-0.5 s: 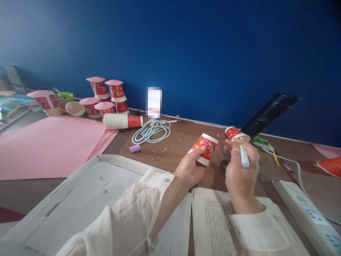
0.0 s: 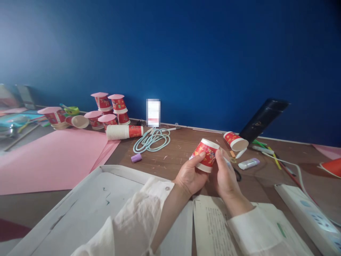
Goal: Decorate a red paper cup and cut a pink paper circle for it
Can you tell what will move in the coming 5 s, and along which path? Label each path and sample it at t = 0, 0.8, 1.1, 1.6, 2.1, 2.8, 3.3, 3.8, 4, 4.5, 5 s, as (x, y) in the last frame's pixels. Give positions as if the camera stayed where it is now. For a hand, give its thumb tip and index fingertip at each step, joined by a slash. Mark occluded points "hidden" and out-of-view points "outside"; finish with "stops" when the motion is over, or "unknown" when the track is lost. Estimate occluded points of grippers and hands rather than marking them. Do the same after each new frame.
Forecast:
red paper cup: (206, 154) (221, 151) (218, 151) (213, 146) (206, 144) (204, 143) (205, 143) (204, 144) (205, 144) (205, 144) (207, 145)
white marker pen: (228, 164) (242, 162) (238, 160) (240, 157) (237, 163) (230, 162) (228, 161) (230, 160) stops
left hand: (205, 152)/(209, 149) (215, 159)/(216, 159) (219, 162)/(219, 163) (214, 158)/(215, 160) (209, 154)/(209, 156) (208, 153)/(208, 155) (208, 153)/(209, 156) (208, 153)/(209, 156) (208, 153)/(208, 156) (206, 153)/(207, 156) (205, 154)/(206, 156)
right hand: (218, 151)/(212, 146) (236, 145)/(220, 143) (231, 147)/(221, 147) (234, 148)/(234, 143) (225, 158)/(222, 148) (217, 157)/(214, 154) stops

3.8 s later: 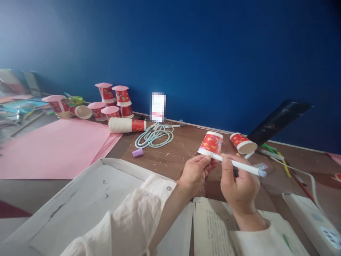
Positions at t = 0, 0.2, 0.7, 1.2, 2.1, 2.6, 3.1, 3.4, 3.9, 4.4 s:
left hand: (215, 155)/(215, 157) (215, 155)/(214, 157) (213, 154)/(212, 158) (211, 155)/(211, 157) (207, 155)/(211, 156) (207, 155)/(210, 156) (207, 154)/(208, 156) (205, 153)/(208, 155) stops

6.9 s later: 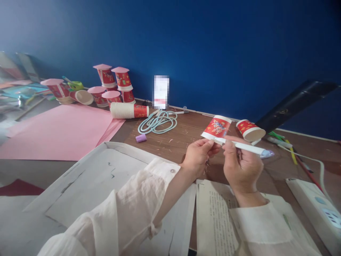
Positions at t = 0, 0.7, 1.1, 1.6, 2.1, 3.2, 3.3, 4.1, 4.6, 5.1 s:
red paper cup: (217, 129) (216, 129) (214, 129) (214, 129) (214, 128) (214, 129) (215, 130) (222, 129) (230, 136) (217, 128)
white marker pen: (242, 146) (242, 145) (242, 144) (244, 144) (248, 145) (249, 145) (251, 145) (259, 145) (250, 146) hidden
left hand: (217, 138)/(217, 142) (218, 138)/(217, 143) (217, 138)/(217, 143) (213, 138)/(215, 142) (211, 139)/(213, 141) (209, 139)/(212, 140) (209, 139)/(212, 140) (210, 139)/(214, 140) (225, 147)/(229, 149) (213, 139)/(217, 141)
right hand: (227, 143)/(223, 138) (227, 141)/(223, 138) (228, 141)/(224, 139) (230, 141)/(226, 139) (232, 141)/(228, 140) (233, 141)/(229, 140) (235, 140)/(230, 140) (251, 135)/(251, 132) (236, 134)/(232, 134) unknown

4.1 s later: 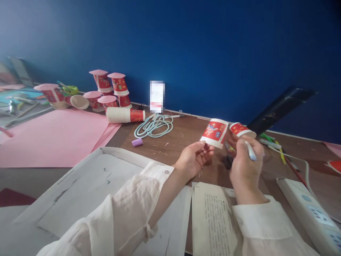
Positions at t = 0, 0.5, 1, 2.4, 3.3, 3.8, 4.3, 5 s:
red paper cup: (215, 133) (222, 139) (210, 132) (209, 132) (216, 133) (223, 140) (216, 136) (211, 131)
white marker pen: (249, 148) (241, 149) hidden (238, 150) (254, 151) (244, 151) (238, 151) (237, 149)
left hand: (204, 143)/(207, 144) (218, 150)/(221, 152) (207, 142)/(210, 144) (206, 142)/(208, 144) (204, 142)/(207, 144) (213, 148)/(217, 149) (218, 147)/(219, 149) (206, 139)/(208, 143)
right hand: (242, 138)/(241, 135) (227, 138)/(225, 137) unknown

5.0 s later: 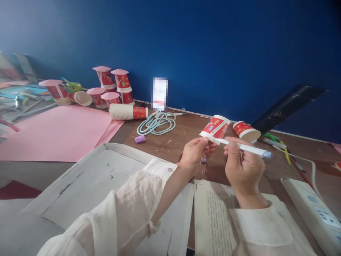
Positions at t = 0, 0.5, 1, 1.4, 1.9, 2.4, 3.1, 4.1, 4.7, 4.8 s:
red paper cup: (215, 129) (216, 129) (219, 132) (229, 138) (216, 130) (212, 131) stops
white marker pen: (242, 146) (237, 147) (255, 148) (248, 150) (247, 146) (234, 148) (244, 147) (239, 147) (237, 147) (235, 147)
left hand: (210, 137)/(212, 140) (210, 138)/(212, 141) (206, 139)/(210, 140) (215, 143)/(221, 145) (212, 141)/(216, 142) (214, 139)/(214, 142) (212, 139)/(213, 141) (212, 137)/(212, 140) stops
right hand: (231, 143)/(224, 139) (227, 143)/(221, 139) (250, 136)/(248, 135) (238, 134)/(232, 134) (239, 142)/(231, 136) (224, 143)/(220, 140) (231, 143)/(226, 140) (225, 144)/(222, 139) (223, 143)/(220, 140) (222, 143)/(220, 140)

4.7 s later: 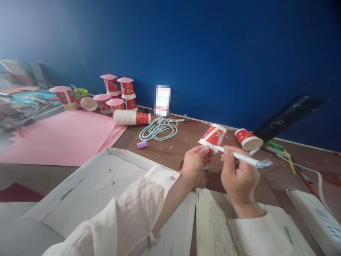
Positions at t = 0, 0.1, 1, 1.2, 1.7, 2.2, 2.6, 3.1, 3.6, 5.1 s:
red paper cup: (213, 137) (213, 137) (213, 138) (213, 137) (211, 137) (226, 145) (220, 138) (213, 136) (210, 137) (213, 137)
white marker pen: (239, 156) (237, 155) (237, 156) (237, 156) (243, 157) (245, 155) (245, 152) (234, 156) stops
left hand: (212, 144)/(212, 148) (211, 145)/(212, 149) (208, 146)/(211, 149) (210, 145)/(211, 149) (206, 146)/(210, 148) (213, 150)/(216, 152) (218, 150)/(219, 152) (214, 147)/(214, 149) (213, 147)/(213, 149) (211, 146)/(213, 148)
right hand: (225, 151)/(222, 148) (224, 151)/(221, 148) (224, 152)/(221, 148) (224, 152)/(222, 148) (230, 151)/(227, 147) (233, 144)/(229, 144) (234, 143)/(237, 142) (224, 153)/(219, 148) (224, 151)/(219, 148) (226, 152)/(223, 148)

